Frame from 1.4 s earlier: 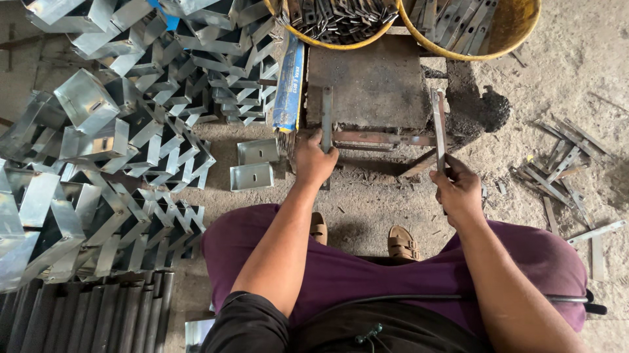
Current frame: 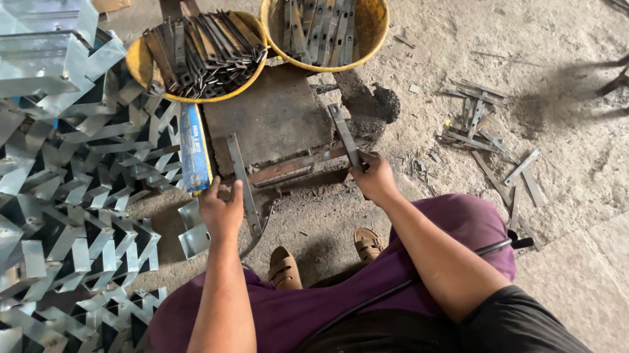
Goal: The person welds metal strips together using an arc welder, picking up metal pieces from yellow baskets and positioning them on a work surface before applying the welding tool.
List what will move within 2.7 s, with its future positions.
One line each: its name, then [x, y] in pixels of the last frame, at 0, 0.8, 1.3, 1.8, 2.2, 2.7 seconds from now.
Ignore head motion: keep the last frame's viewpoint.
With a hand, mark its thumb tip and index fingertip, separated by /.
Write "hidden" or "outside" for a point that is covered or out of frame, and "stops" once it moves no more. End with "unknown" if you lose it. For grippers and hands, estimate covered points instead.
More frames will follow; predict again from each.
left hand: [239, 183]/[217, 177] [236, 183]/[217, 178] [234, 182]/[217, 176] [227, 185]/[211, 181] [233, 173]/[215, 167] [271, 147]/[254, 138]
right hand: [352, 169]/[358, 153] [351, 168]/[356, 151] [352, 167]/[356, 152] [366, 152]/[373, 144] [367, 188]/[376, 163] [373, 189]/[377, 164]

